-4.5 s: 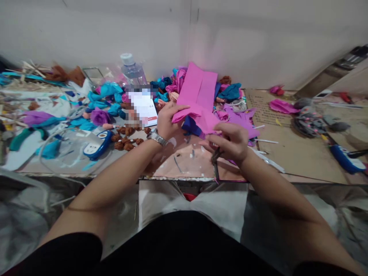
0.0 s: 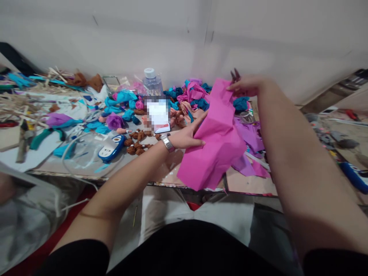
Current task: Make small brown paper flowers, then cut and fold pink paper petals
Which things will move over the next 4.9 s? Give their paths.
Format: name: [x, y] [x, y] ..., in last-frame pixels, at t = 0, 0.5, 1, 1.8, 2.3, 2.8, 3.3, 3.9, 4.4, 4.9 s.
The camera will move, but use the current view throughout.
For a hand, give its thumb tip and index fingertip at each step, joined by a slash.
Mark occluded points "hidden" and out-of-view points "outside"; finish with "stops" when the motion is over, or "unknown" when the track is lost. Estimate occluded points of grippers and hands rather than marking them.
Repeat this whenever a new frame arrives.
pink crepe paper sheet: [214, 138] [210, 109] [210, 108] [212, 109] [214, 109] [214, 108] [216, 108] [213, 108] stops
pink-handled scissors: [236, 77] [232, 93] [228, 107] [231, 116] [234, 124] hidden hidden [236, 115] [233, 116] [229, 147]
left hand: [204, 146]/[213, 113] [195, 131]/[193, 113] unknown

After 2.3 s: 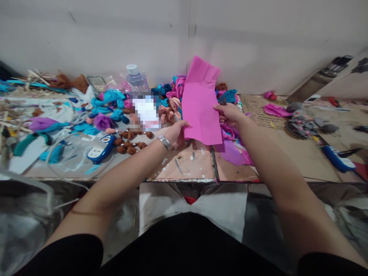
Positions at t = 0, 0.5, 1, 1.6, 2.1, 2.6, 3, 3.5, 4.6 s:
pink crepe paper sheet: [202, 103] [202, 102] [203, 102] [202, 102] [199, 104] [199, 103] [199, 101] [198, 103] [198, 95]
pink-handled scissors: [223, 117] hidden hidden [225, 108] [222, 109] [217, 139] [205, 154] [210, 156] [222, 120]
left hand: [192, 126]/[192, 124] [190, 116]/[194, 117] [192, 116]/[195, 119] [197, 125]/[193, 122] [196, 129]/[196, 128] [196, 131]/[196, 128] [193, 125]/[192, 123] [189, 120]/[189, 122] [193, 122]/[197, 117]
right hand: [211, 109]/[219, 109] [214, 100]/[222, 103] unknown

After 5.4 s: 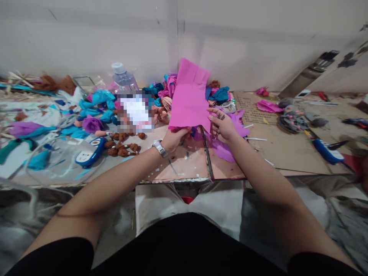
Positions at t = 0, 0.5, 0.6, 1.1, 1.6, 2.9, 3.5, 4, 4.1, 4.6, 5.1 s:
pink-handled scissors: [219, 116] [220, 114] [223, 114] [222, 116] [222, 116] [220, 116] [220, 116] [219, 117] [220, 117] [224, 119] [214, 122]
right hand: [205, 117]/[207, 111] [207, 115]/[209, 109] [209, 113]/[211, 109] [212, 117]/[211, 111] [213, 118]/[212, 112] [213, 123]/[208, 114] [213, 123]/[208, 115] [213, 124]/[207, 116] [213, 124]/[208, 116] [218, 114]/[220, 109] [215, 110]/[204, 120]

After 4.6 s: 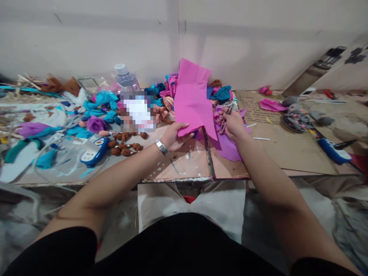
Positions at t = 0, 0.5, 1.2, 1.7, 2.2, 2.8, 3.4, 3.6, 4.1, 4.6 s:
pink-handled scissors: [225, 118] [215, 121] [206, 157] [204, 160] [199, 160] [200, 158] stops
right hand: [220, 113]/[221, 109] [216, 110]/[205, 119] [202, 158]/[194, 152] [199, 149]/[193, 155] [194, 155]/[192, 158] [196, 152]/[192, 155] [195, 149]/[193, 153] [196, 149]/[195, 155] [195, 150]/[195, 156] [195, 150]/[197, 157]

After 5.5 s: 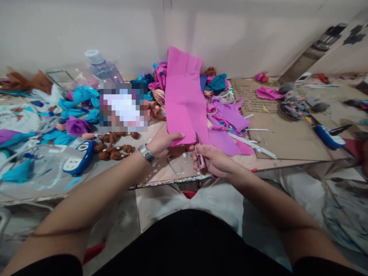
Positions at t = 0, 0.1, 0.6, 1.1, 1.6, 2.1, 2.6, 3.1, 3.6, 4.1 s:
pink crepe paper sheet: [186, 97] [186, 97] [186, 98] [185, 99] [186, 99] [186, 100] [186, 101] [186, 101] [187, 103] [189, 105]
pink-handled scissors: [200, 153] [200, 153] [203, 154] [206, 155] [206, 155] [206, 152] [204, 154] [203, 155] [204, 155] [207, 156]
left hand: [189, 135]/[184, 126] [189, 136]/[184, 126] [189, 136]/[184, 125] [190, 136]/[184, 124] [191, 137]/[183, 125] [192, 138]/[184, 126] [192, 138]/[185, 127] [192, 138]/[186, 131] [192, 139]/[188, 134] [195, 143]/[194, 138]
right hand: [194, 145]/[191, 150] [194, 145]/[191, 150] [198, 147]/[194, 152] [200, 148]/[195, 153] [199, 147]/[194, 152] [201, 145]/[196, 151] [198, 145]/[197, 153] [197, 145]/[196, 153] [200, 145]/[196, 153] [202, 146]/[199, 155]

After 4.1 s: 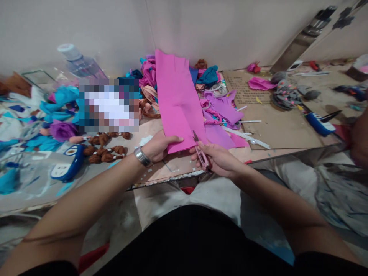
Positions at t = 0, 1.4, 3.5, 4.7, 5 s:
pink crepe paper sheet: [179, 100] [179, 103] [182, 110] [184, 116] [185, 117]
pink-handled scissors: [200, 151] [199, 151] [204, 160] stops
left hand: [187, 139]/[187, 134] [188, 140]/[187, 134] [176, 134]/[178, 130] [181, 140]/[186, 134] [181, 141]/[186, 136]
right hand: [195, 142]/[193, 151] [192, 141]/[194, 152] [199, 151]/[196, 163] [201, 155]/[194, 162] [201, 154]/[194, 162]

